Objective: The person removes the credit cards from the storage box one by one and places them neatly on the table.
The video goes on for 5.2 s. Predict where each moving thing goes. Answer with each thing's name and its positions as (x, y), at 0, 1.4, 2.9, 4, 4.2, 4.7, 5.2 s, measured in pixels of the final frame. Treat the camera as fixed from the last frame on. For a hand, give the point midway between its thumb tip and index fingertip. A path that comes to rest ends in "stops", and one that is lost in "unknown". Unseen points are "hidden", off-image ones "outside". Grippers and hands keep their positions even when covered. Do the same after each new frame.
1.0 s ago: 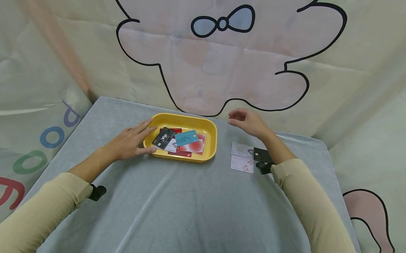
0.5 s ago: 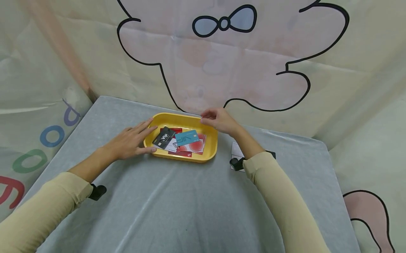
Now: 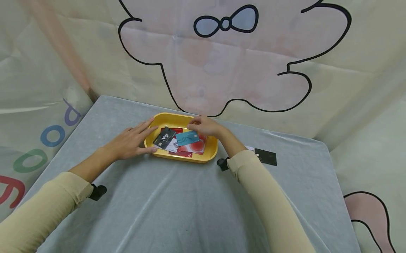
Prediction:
blue VIP card: (187, 138) (182, 147) (183, 148) (212, 127) (219, 126) (242, 129) (258, 139)
right hand: (190, 126) (182, 139) (179, 142) (219, 121) (227, 120) (253, 126) (271, 139)

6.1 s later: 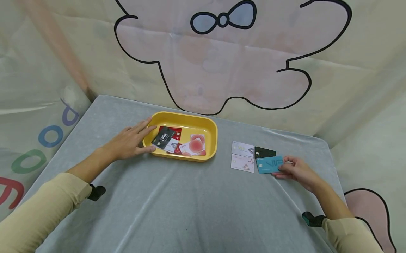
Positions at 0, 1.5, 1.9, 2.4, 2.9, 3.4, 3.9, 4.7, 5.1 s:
right hand: (284, 167) (280, 174) (281, 178) (282, 179) (275, 169) (276, 171) (266, 149) (211, 123) (197, 131)

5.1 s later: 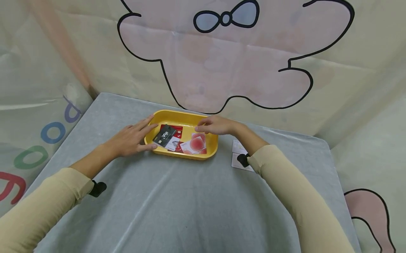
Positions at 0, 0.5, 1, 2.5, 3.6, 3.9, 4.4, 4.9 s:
right hand: (198, 129) (193, 133) (192, 136) (187, 150) (189, 155) (191, 156) (191, 151) (195, 145)

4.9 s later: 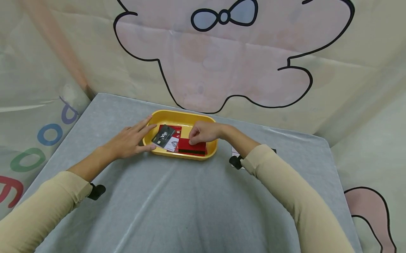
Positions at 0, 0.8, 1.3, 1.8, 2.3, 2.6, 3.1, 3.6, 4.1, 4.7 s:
pink card with red circles: (192, 146) (219, 133) (241, 137) (253, 147) (260, 147) (258, 152) (255, 157) (258, 159) (254, 161) (248, 176)
right hand: (194, 145) (223, 132) (246, 137) (260, 143) (264, 141) (264, 150) (261, 156) (259, 155) (261, 159) (255, 176)

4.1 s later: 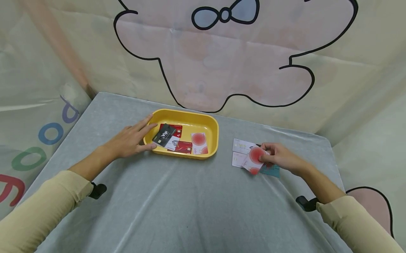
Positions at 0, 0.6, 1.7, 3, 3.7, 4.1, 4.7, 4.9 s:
pink card with red circles: (255, 160) (249, 176) (249, 179) (243, 179) (243, 176) stops
right hand: (262, 159) (256, 175) (259, 173) (253, 182) (251, 180) (251, 180) (250, 177) (249, 168)

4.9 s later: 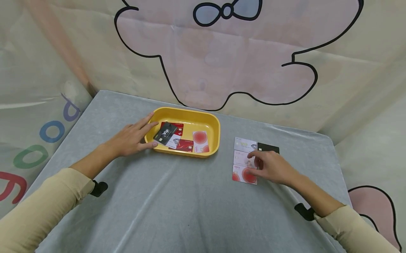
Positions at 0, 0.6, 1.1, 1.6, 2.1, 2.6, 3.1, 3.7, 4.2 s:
right hand: (250, 167) (226, 134) (201, 127) (194, 122) (192, 126) (192, 128) (193, 132) (194, 137) (192, 143)

